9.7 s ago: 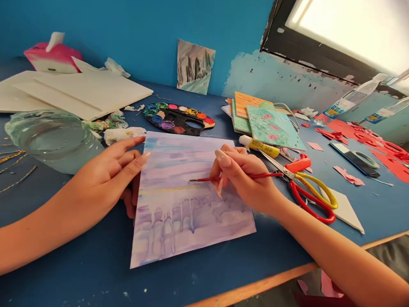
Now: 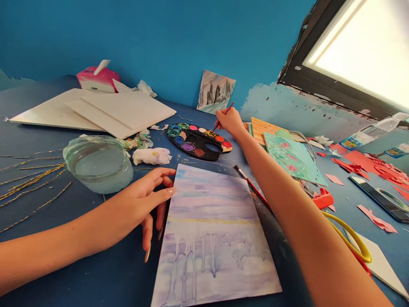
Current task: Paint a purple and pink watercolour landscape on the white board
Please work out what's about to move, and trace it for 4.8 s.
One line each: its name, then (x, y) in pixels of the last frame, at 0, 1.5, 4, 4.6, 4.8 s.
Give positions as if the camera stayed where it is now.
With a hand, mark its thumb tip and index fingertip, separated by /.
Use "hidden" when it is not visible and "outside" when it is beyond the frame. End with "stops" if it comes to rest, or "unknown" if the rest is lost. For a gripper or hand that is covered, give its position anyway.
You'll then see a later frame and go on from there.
purple and pink painted board: (214, 223) (218, 224) (242, 234) (235, 245) (228, 242)
thin red paintbrush: (223, 118) (217, 123) (330, 220) (340, 222) (328, 211)
left hand: (182, 187)/(179, 173) (183, 187)/(181, 178) (163, 195)/(179, 186) (187, 182)/(198, 189) (184, 177)/(200, 187)
right hand: (218, 114)/(216, 125) (212, 117)/(214, 126) (313, 211)/(290, 199) (332, 206)/(302, 201) (321, 202)/(292, 198)

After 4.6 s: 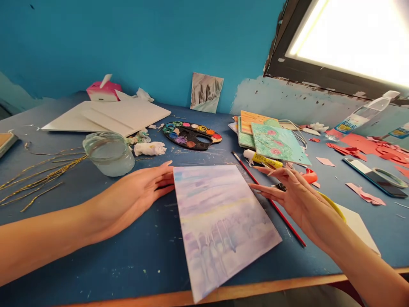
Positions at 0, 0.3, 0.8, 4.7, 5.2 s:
purple and pink painted board: (219, 213) (214, 212) (207, 215) hidden hidden
thin red paintbrush: (295, 182) (286, 174) (269, 168) (210, 113) (210, 108)
left hand: (172, 159)/(185, 169) (171, 158)/(188, 168) (164, 156)/(181, 166) unknown
right hand: (288, 170)/(270, 171) (279, 167)/(262, 170) (271, 169)/(257, 169) (202, 104)/(203, 119) (201, 101)/(204, 114)

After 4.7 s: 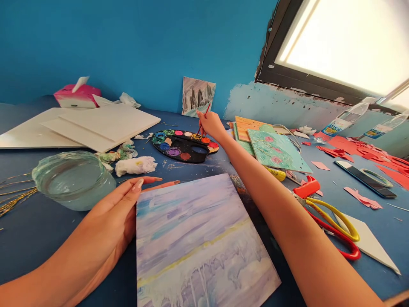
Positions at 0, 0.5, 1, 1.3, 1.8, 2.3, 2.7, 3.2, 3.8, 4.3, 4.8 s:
purple and pink painted board: hidden hidden hidden (192, 241) (194, 241) (195, 243) (197, 250) (197, 255) stops
thin red paintbrush: (204, 120) (205, 115) (301, 216) (301, 237) (299, 221) (295, 225) (287, 237) (250, 258) (246, 255) (241, 262) (241, 252)
right hand: (196, 111)/(198, 127) (194, 108)/(198, 121) (261, 192)/(267, 227) (288, 205)/(293, 254) (284, 190)/(290, 240) (276, 193)/(280, 234) (271, 206)/(271, 246) (211, 231)/(225, 281) (207, 233)/(223, 275) (200, 242)/(220, 279) (199, 231)/(223, 264)

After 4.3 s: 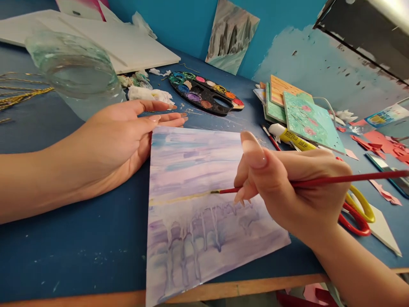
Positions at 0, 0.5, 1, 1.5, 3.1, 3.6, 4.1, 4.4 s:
thin red paintbrush: (300, 183) (291, 180) (296, 175) (300, 170) (306, 141) (293, 138) (295, 132) (336, 49)
left hand: (165, 117)/(175, 106) (166, 116)/(174, 106) (175, 116)/(174, 107) (168, 117)/(173, 103) (161, 116)/(175, 110) unknown
right hand: (249, 151)/(246, 208) (234, 155)/(250, 197) unknown

